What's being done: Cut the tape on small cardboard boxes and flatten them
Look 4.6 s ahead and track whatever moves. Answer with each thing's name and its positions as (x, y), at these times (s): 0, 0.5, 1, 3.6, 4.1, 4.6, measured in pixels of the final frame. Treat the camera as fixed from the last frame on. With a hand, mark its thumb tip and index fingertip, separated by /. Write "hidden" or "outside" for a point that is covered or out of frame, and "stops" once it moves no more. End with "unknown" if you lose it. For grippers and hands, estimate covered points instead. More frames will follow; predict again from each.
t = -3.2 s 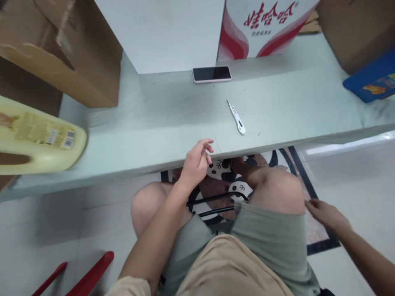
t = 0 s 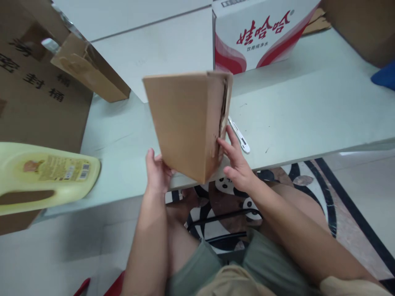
small brown cardboard box: (188, 123) (204, 137) (185, 163) (190, 149) (199, 143) (208, 136)
white utility knife: (240, 136) (240, 136) (240, 136) (255, 131) (249, 122) (249, 122)
left hand: (152, 147)/(174, 156) (181, 160)/(176, 178) (162, 162)/(145, 141) (154, 147)/(151, 138) unknown
right hand: (221, 171)/(212, 141) (236, 153)/(228, 144) (210, 187)/(206, 170) (255, 148)/(250, 141) (225, 167)/(215, 167) (239, 150)/(243, 127)

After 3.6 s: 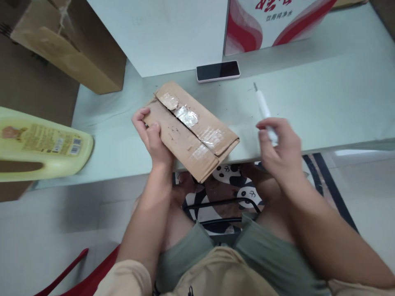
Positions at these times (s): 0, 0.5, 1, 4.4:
small brown cardboard box: (190, 132) (200, 125) (211, 118) (196, 131)
white utility knife: (265, 113) (255, 110) stops
right hand: (262, 132)/(257, 125) (227, 151)/(216, 152) (245, 133)/(252, 108) (248, 129)/(244, 125)

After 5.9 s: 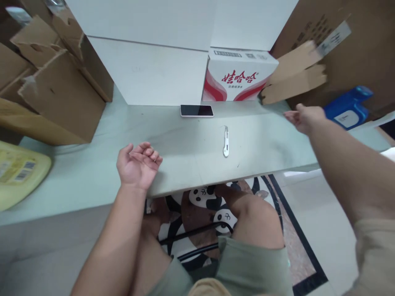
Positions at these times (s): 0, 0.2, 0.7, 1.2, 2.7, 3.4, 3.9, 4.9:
small brown cardboard box: (294, 74) (273, 92) (273, 92) (273, 92) (273, 92) (273, 92) (273, 92) hidden
small brown cardboard box: (56, 100) (56, 100) (56, 100) (86, 108) (185, 162) (187, 152) (183, 155) (183, 155)
left hand: (133, 141)/(144, 145) (124, 140)/(136, 144) (76, 149)/(97, 157) outside/(10, 177) (174, 143)/(175, 137) (213, 181)/(210, 162) (205, 173)/(206, 162) (208, 175)/(205, 164)
right hand: (293, 106)/(292, 106) (258, 136)/(258, 136) (131, 137)/(109, 117) (76, 122)/(84, 108) (224, 172)/(214, 162) (216, 183)/(217, 158) (223, 173)/(221, 158) (224, 171)/(220, 158)

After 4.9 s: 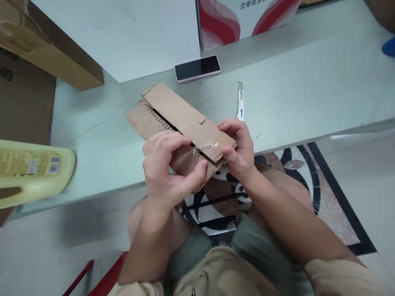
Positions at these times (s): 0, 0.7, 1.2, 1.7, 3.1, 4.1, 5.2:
right hand: (223, 151)/(220, 131) (222, 151)/(220, 131) (219, 152)/(218, 132) (218, 151)/(219, 132) (218, 146)/(216, 130) (218, 139)/(217, 151) (210, 138)/(210, 151)

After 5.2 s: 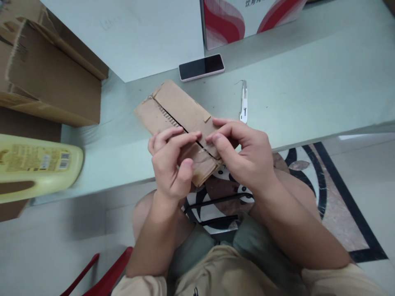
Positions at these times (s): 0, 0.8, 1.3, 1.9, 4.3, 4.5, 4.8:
small brown cardboard box: (180, 127) (181, 127) (184, 127) (184, 129) (168, 125) (160, 117) (163, 111)
white utility knife: (244, 103) (244, 103) (244, 103) (241, 109) (247, 107) (248, 107) (253, 112)
left hand: (194, 159)/(200, 141) (196, 154)/(199, 146) (195, 153)/(208, 146) (196, 156)/(209, 142) (152, 151)/(156, 138) (127, 143)/(140, 137) (137, 137)/(142, 131)
right hand: (213, 135)/(212, 149) (210, 139)/(215, 144) (232, 118)/(222, 121) (242, 126)/(242, 121) (233, 136)/(230, 132) (221, 142)/(216, 136) (214, 146)/(209, 134)

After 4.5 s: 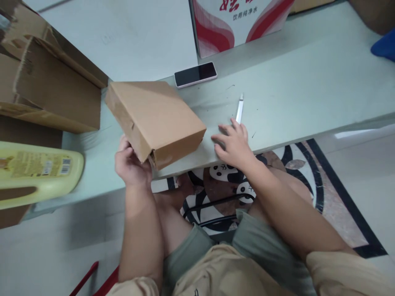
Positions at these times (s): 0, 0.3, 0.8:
small brown cardboard box: (157, 122) (160, 116) (173, 125)
left hand: (127, 146)/(139, 140) (136, 140)/(141, 135) (128, 147)/(133, 132)
right hand: (217, 144)/(212, 138) (209, 147)/(204, 136) (213, 150)/(206, 123)

